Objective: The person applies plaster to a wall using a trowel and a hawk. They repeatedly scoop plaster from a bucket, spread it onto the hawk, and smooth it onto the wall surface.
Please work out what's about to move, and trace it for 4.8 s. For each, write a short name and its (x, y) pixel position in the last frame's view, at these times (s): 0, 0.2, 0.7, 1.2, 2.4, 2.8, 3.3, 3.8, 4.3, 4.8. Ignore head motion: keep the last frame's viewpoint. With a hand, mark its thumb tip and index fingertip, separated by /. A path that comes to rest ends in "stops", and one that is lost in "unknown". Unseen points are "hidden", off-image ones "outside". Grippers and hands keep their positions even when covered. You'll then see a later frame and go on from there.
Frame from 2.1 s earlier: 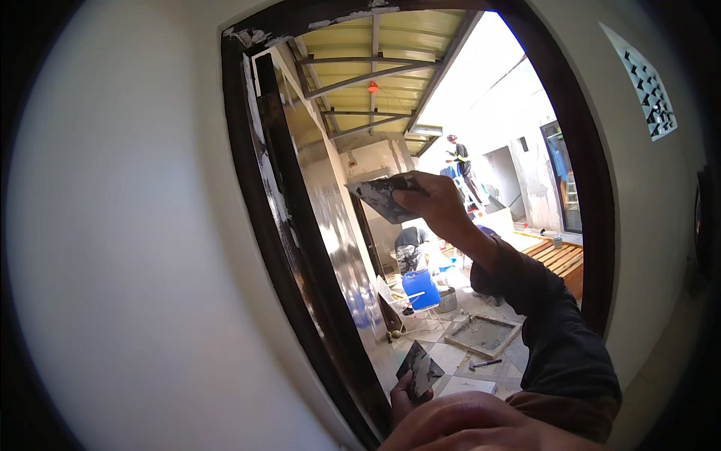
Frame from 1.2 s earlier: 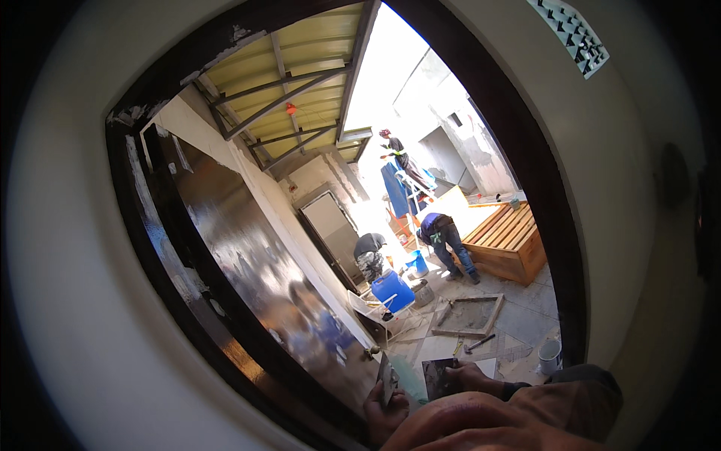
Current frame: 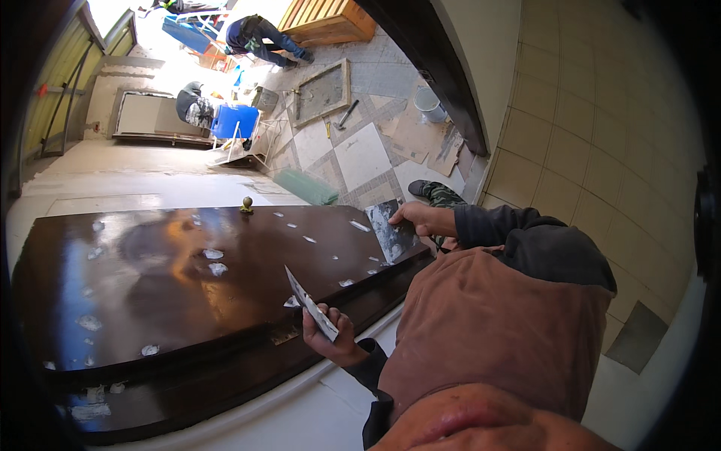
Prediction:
metal scraper plate loaded with putty: (312, 306) (319, 309) (336, 294) (344, 275) (360, 311) (347, 315) (338, 279) (316, 238) (256, 183) (234, 103)
putty-smeared metal scraper blade: (391, 230) (397, 231) (422, 198) (380, 189) (376, 205) (385, 207) (377, 142) (366, 92) (362, 69) (381, 101)
left hand: (301, 313)/(307, 303) (307, 315)/(317, 307) (323, 301)/(326, 286) (330, 279)/(334, 264) (349, 317)/(354, 305) (341, 321)/(340, 305) (329, 281)/(333, 266) (306, 238)/(314, 237) (251, 188)/(255, 180) (228, 104)/(235, 99)
right hand: (389, 219)/(389, 221) (395, 222)/(394, 223) (421, 188)/(421, 189) (375, 194)/(374, 196) (372, 198)/(374, 201) (380, 200)/(381, 202) (374, 137)/(377, 117) (371, 92)/(379, 45) (356, 64)/(359, 60) (377, 96)/(384, 92)

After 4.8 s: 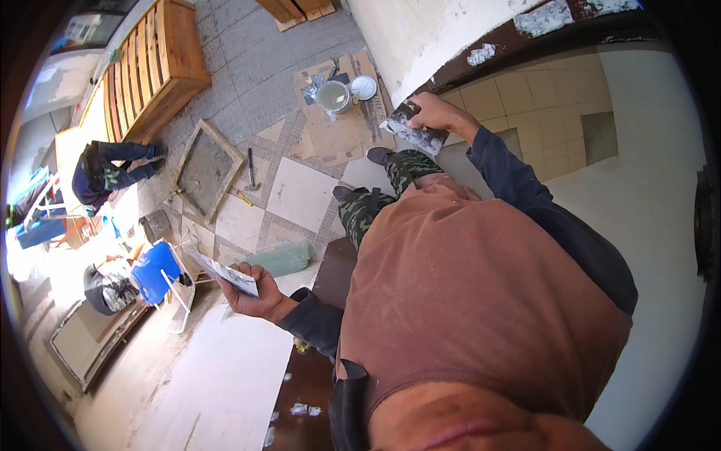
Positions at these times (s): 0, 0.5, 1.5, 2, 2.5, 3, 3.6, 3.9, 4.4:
metal scraper plate loaded with putty: (223, 273) (216, 165) (194, 138) (185, 141) (191, 120) (189, 122) (182, 112) (174, 123) (181, 123)
putty-smeared metal scraper blade: (416, 126) (526, 199) (249, 166) (216, 165) (201, 147) (213, 142) (483, 119) (505, 84) (491, 80)
left hand: (216, 282)/(219, 268) (200, 173)/(213, 156) (179, 137)/(191, 128) (172, 138)/(181, 134) (173, 123)/(186, 111) (176, 123)/(180, 116) (167, 116)/(176, 107) (159, 127)/(167, 119) (166, 126)/(173, 120)
right hand: (410, 124)/(406, 114) (542, 209)/(549, 189) (280, 188)/(233, 184) (222, 188)/(208, 187) (225, 167)/(184, 164) (215, 177)/(194, 172) (473, 132)/(491, 116) (482, 89)/(509, 83) (476, 92)/(497, 78)

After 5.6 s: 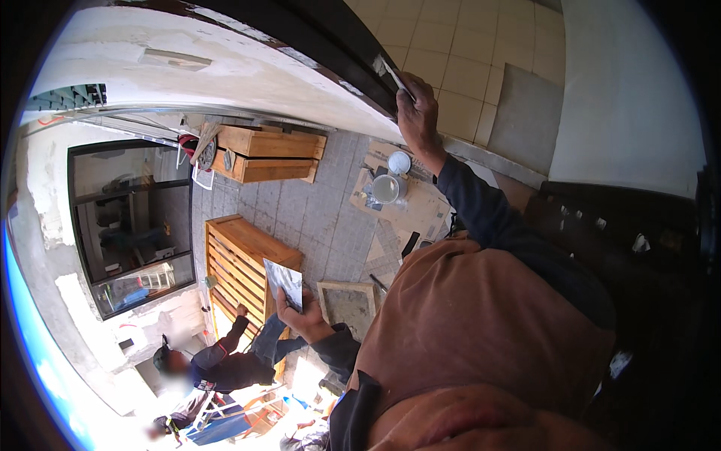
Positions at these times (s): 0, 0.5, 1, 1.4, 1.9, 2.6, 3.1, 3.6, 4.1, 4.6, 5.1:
metal scraper plate loaded with putty: (284, 283) (288, 279) (286, 280) (287, 276) (288, 282) (289, 269) (288, 276) (288, 280) (290, 280) (292, 282) (311, 236)
putty-smeared metal scraper blade: (397, 79) (397, 70) (396, 70) (401, 74) (395, 72) (400, 77) (397, 79) (392, 81) (387, 86) (389, 86) (330, 228)
left hand: (277, 290)/(279, 283) (280, 286)/(282, 279) (278, 287)/(279, 279) (279, 284)/(280, 275) (280, 289)/(282, 282) (280, 277)/(283, 269) (281, 284)/(283, 277) (280, 287)/(282, 280) (282, 286)/(284, 279) (284, 289)/(286, 282) (301, 243)/(309, 231)
right hand: (402, 91)/(396, 73) (403, 78)/(396, 61) (399, 81)/(395, 60) (407, 84)/(401, 66) (398, 79)/(393, 59) (404, 88)/(398, 69) (395, 96)/(396, 72) (394, 92)/(389, 74) (388, 98)/(386, 79) (390, 93)/(388, 75) (359, 242)/(326, 255)

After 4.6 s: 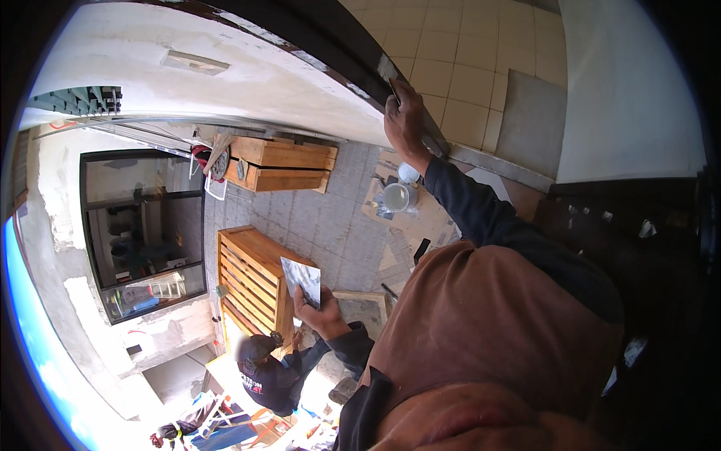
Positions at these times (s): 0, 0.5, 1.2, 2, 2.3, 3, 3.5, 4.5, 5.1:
metal scraper plate loaded with putty: (302, 281) (321, 232) (309, 236) (314, 282) (313, 278) (315, 282) (316, 278) (316, 278) (321, 219)
putty-smeared metal scraper blade: (393, 89) (339, 217) (351, 203) (379, 103) (374, 103) (386, 91) (372, 106) (389, 103) (343, 209)
left hand: (294, 288)/(296, 281) (312, 238)/(319, 227) (298, 242)/(303, 235) (303, 287)/(305, 280) (302, 284)/(304, 278) (305, 288)/(307, 283) (306, 284)/(309, 277) (306, 283)/(307, 277) (309, 234)/(316, 222)
right hand: (394, 96)/(392, 79) (367, 232)/(335, 243) (374, 224)/(351, 235) (386, 115)/(378, 93) (380, 120)/(373, 94) (391, 101)/(384, 83) (378, 118)/(373, 98) (392, 115)/(383, 99) (375, 218)/(344, 222)

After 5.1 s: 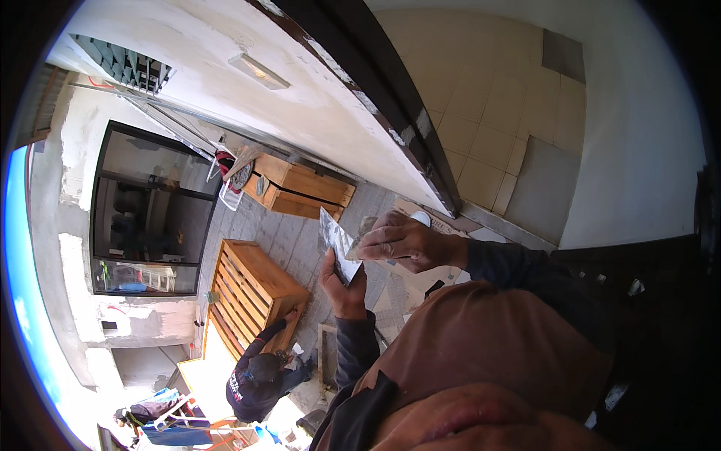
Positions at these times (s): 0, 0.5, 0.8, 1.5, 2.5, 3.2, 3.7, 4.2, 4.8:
metal scraper plate loaded with putty: (339, 245) (331, 259) (290, 280) (269, 322) (298, 317) (340, 257) (343, 263) (346, 257) (356, 249)
putty-smeared metal scraper blade: (366, 237) (384, 239) (391, 252) (414, 243) (419, 200) (424, 235) (427, 246) (409, 248) (415, 243)
left hand: (326, 256)/(334, 246) (319, 269)/(325, 258) (279, 291)/(282, 280) (257, 317)/(260, 304) (283, 309)/(290, 295) (325, 257)/(332, 249) (332, 260)/(339, 254) (334, 256)/(341, 250) (341, 246)/(349, 242)
right hand: (391, 251)/(366, 248) (396, 252)/(371, 250) (389, 252)/(388, 243) (410, 232)/(414, 218) (412, 202)/(422, 163) (429, 234)/(426, 223) (430, 244)/(429, 233) (408, 254)/(403, 243) (417, 250)/(409, 241)

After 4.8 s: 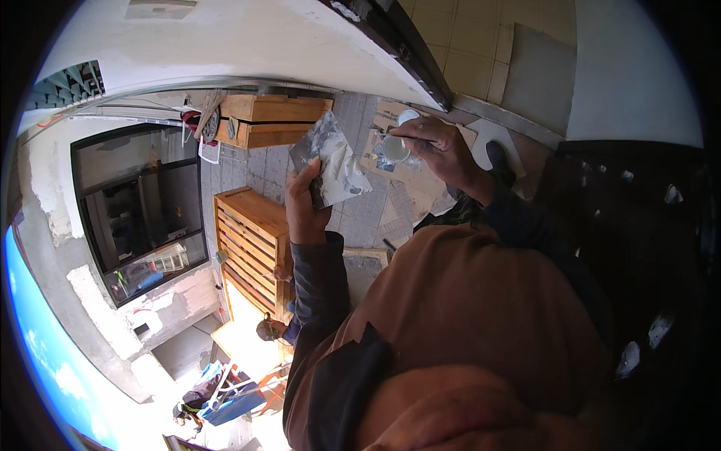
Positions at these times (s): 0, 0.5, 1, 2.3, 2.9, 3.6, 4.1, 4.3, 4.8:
metal scraper plate loaded with putty: (330, 160) (332, 162) (306, 207) (309, 239) (309, 239) (309, 178) (289, 168) (286, 169) (292, 211)
putty-smeared metal scraper blade: (403, 135) (387, 140) (412, 132) (381, 111) (328, 44) (327, 152) (328, 128) (325, 135) outside
left hand: (310, 161)/(321, 153) (316, 162)/(322, 155) (295, 212)/(300, 206) (299, 242)/(302, 238) (299, 242)/(302, 237) (297, 187)/(304, 176) (272, 179)/(280, 167) (272, 178)/(280, 167) (279, 217)/(283, 208)
right hand: (408, 144)/(395, 134) (401, 163)/(379, 167) (418, 137)/(409, 123) (387, 112)/(380, 95) (330, 42)/outside (357, 181)/(318, 192) (363, 132)/(326, 155) (355, 148)/(328, 169) outside

